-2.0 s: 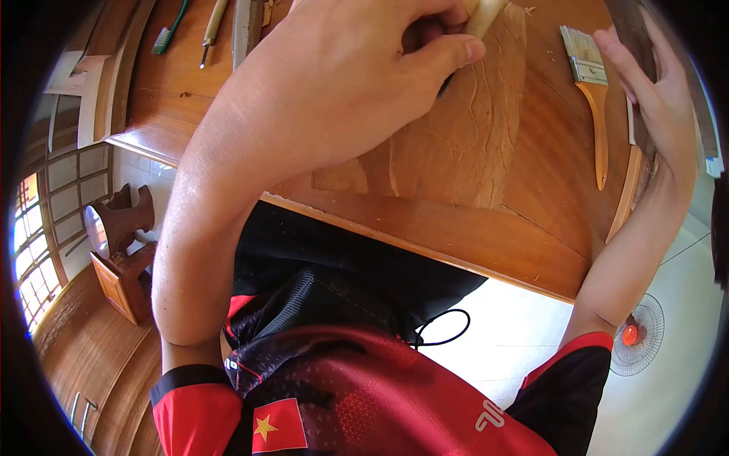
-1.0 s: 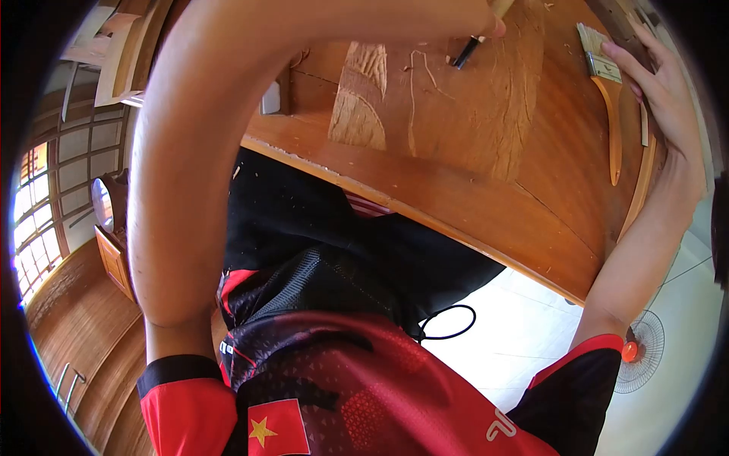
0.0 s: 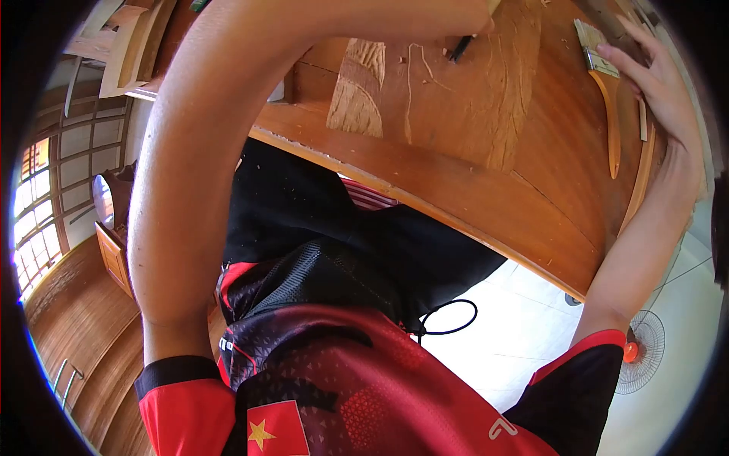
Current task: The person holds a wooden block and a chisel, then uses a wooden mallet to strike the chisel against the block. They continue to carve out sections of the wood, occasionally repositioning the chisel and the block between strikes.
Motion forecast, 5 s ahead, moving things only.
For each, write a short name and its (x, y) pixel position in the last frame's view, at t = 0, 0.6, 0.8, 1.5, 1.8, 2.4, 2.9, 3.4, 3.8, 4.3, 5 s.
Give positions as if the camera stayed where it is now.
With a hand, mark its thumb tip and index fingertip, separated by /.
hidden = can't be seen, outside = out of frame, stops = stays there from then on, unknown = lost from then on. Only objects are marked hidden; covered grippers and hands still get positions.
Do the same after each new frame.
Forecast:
chisel with pale wooden handle: (490, 8) (486, 12) (487, 10) (486, 14) (484, 18) (487, 20) outside outside (305, 28) (453, 51) outside
long dark wooden mallet stick: (615, 25) (619, 26) (614, 32) (615, 26) (615, 29) (613, 28) (615, 23) outside outside (641, 145) (604, 37)
carved flat wooden block: (437, 71) (437, 71) (437, 71) (437, 71) (437, 71) (437, 71) (437, 71) (425, 60) (421, 64) (467, 64) (457, 73)
left hand: (494, 14)/(460, 23) (486, 21)/(440, 25) (490, 11)/(438, 20) (491, 28)/(449, 29) (495, 33)/(454, 31) (493, 34)/(448, 23) (374, 23)/outside (293, 39)/(294, 38) (297, 74)/(295, 71) (415, 115)/(422, 103) outside
right hand: (599, 45)/(594, 13) (605, 48)/(603, 16) (603, 45)/(601, 16) (594, 46)/(593, 15) (598, 49)/(597, 14) (597, 40)/(591, 7) (568, 40)/(578, 48) (456, 94)/(492, 88) (450, 81)/(484, 68) (594, 155)/(600, 171) (530, 46)/(586, 49)

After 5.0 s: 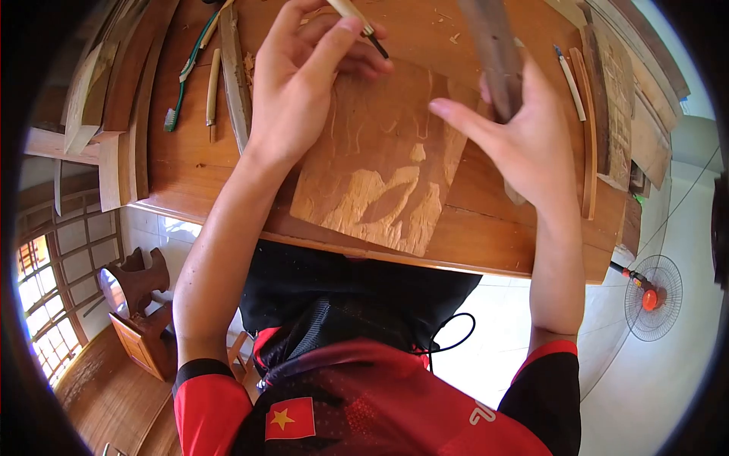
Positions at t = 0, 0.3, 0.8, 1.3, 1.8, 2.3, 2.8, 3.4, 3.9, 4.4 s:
chisel with pale wooden handle: (349, 11) (260, 33) (306, 80) (337, 59) (349, 66) (394, 65) stops
long dark wooden mallet stick: (501, 63) (462, 58) (448, 63) (452, 74) (458, 71) (490, 89) (513, 91) (560, 53) (565, 45) (583, 28)
left hand: (344, 18)/(348, 5) (252, 45)/(271, 18) (312, 99)/(315, 65) (334, 76)/(331, 38) (339, 89)/(344, 49) (393, 92)/(389, 60) (400, 86)/(381, 63) (417, 83)/(398, 65) (403, 87)/(385, 67) (406, 86)/(389, 66)
right hand: (436, 107)/(490, 79) (411, 112)/(467, 67) (407, 106)/(458, 72) (410, 119)/(458, 72) (422, 108)/(461, 59) (467, 73)/(468, 60) (509, 73)/(496, 79) (564, 36)/(547, 24) (538, 25)/(528, 15) outside

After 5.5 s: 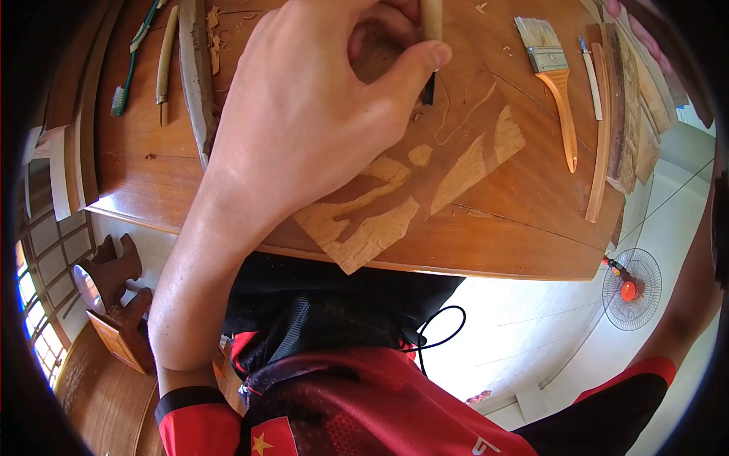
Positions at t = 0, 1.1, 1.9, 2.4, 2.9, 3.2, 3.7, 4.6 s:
chisel with pale wooden handle: (432, 23) (427, 27) (435, 23) (437, 28) (439, 33) (448, 34) (450, 37) (459, 52)
long dark wooden mallet stick: hidden hidden hidden (650, 30) (632, 36) (645, 40) (649, 57) (638, 73)
left hand: (453, 48)/(425, 25) (442, 52)/(401, 37) (426, 57)/(405, 29) (448, 59)/(409, 31) (447, 64)/(411, 29) (455, 67)/(421, 30) (447, 74)/(419, 37) (451, 86)/(426, 50)

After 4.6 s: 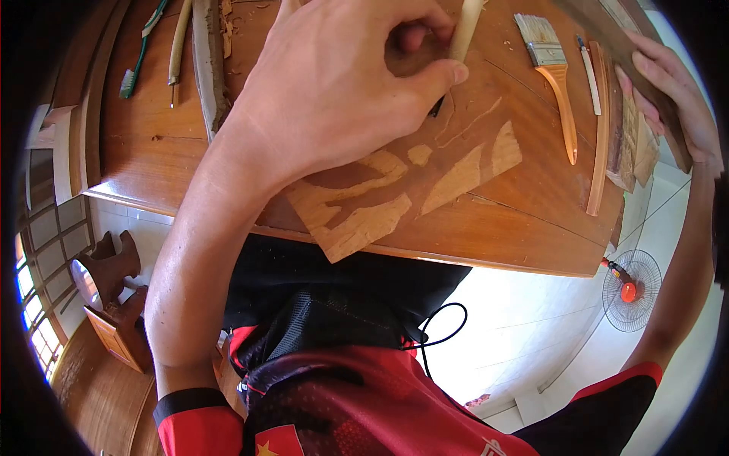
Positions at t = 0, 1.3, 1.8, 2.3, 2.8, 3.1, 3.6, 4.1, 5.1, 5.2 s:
chisel with pale wooden handle: (462, 38) (461, 58) (473, 56) (498, 61) (496, 73) (492, 75) (489, 83) (492, 87) (496, 106) (497, 105)
long dark wooden mallet stick: (632, 63) (618, 80) (623, 106) (621, 143) (633, 158) (627, 154) (621, 160) (619, 172) (609, 189) (615, 192)
left hand: (455, 68)/(431, 37) (462, 82)/(435, 51) (458, 93)/(436, 62) (511, 86)/(477, 63) (506, 96)/(481, 69) (499, 100)/(474, 69) (493, 106)/(473, 76) (488, 106)/(473, 80) (488, 120)/(483, 92) (486, 111)/(485, 87)
right hand: (625, 50)/(609, 38) (635, 78)/(614, 76) (638, 99)/(621, 110) (631, 142)/(608, 114) (642, 162)/(622, 136) (638, 164)/(619, 141) (638, 166)/(616, 144) (631, 189)/(609, 172) (613, 234)/(594, 210) (610, 234)/(592, 208)

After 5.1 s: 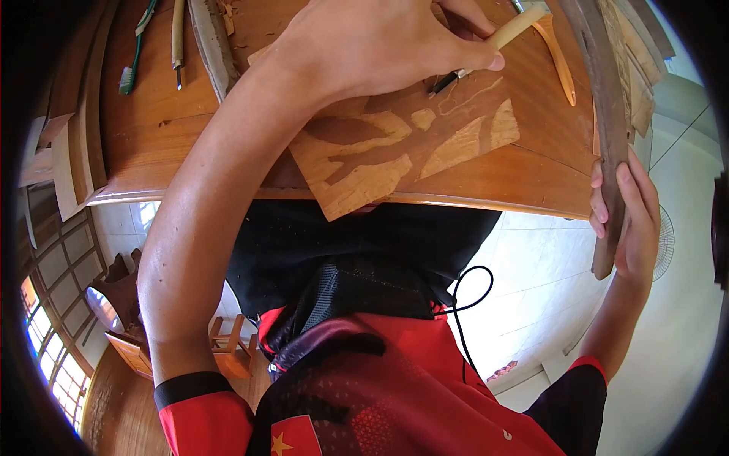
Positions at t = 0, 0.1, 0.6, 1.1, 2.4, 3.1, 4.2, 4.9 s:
chisel with pale wooden handle: (497, 42) (498, 43) (499, 51) (499, 62) (490, 88) outside outside outside
long dark wooden mallet stick: (611, 120) (617, 122) (602, 133) (580, 152) (588, 211) (553, 148) outside (575, 56)
carved flat wooden block: (393, 108) (393, 108) (393, 108) (393, 108) (393, 108) (393, 108) (394, 82) (403, 102)
left hand: (493, 54)/(483, 33) (489, 47)/(483, 30) (506, 57)/(506, 36) (506, 70)/(499, 49) (488, 92)/(491, 66) outside outside (500, 21)/outside
right hand: (623, 160)/(601, 141) (620, 162)/(599, 141) (609, 177)/(589, 152) (595, 199)/(575, 181) (585, 235)/(567, 208) (498, 187)/(541, 149) (460, 11)/outside (539, 72)/(553, 72)

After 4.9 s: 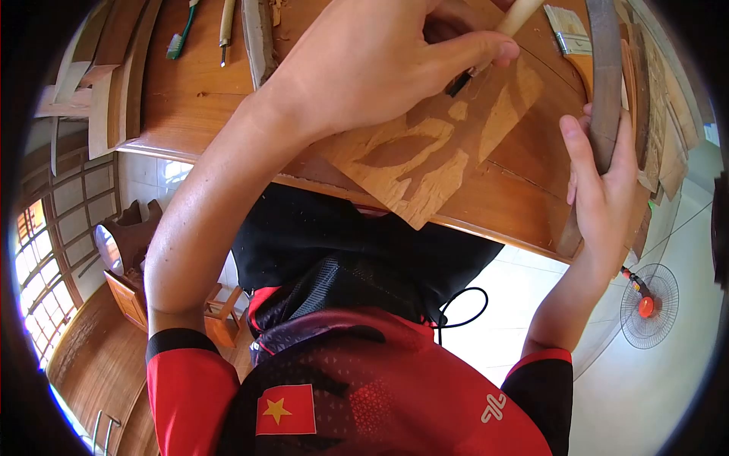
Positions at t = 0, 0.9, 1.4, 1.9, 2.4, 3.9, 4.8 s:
chisel with pale wooden handle: (506, 30) (519, 51) (522, 57) (514, 64) (508, 62) (499, 67) (499, 71)
long dark wooden mallet stick: (606, 103) (638, 127) (636, 121) (629, 117) (614, 114) (630, 117) (621, 118)
left hand: (523, 56)/(517, 15) (533, 72)/(521, 57) (515, 69)/(511, 55) (519, 69)/(515, 48) (505, 65)/(508, 50) (500, 73)/(507, 48) (496, 78)/(498, 61)
right hand: (565, 114)/(583, 116) (652, 148)/(624, 119) (641, 150)/(615, 122) (634, 148)/(610, 122) (631, 127)/(606, 107) (632, 136)/(607, 109) (620, 145)/(596, 120)

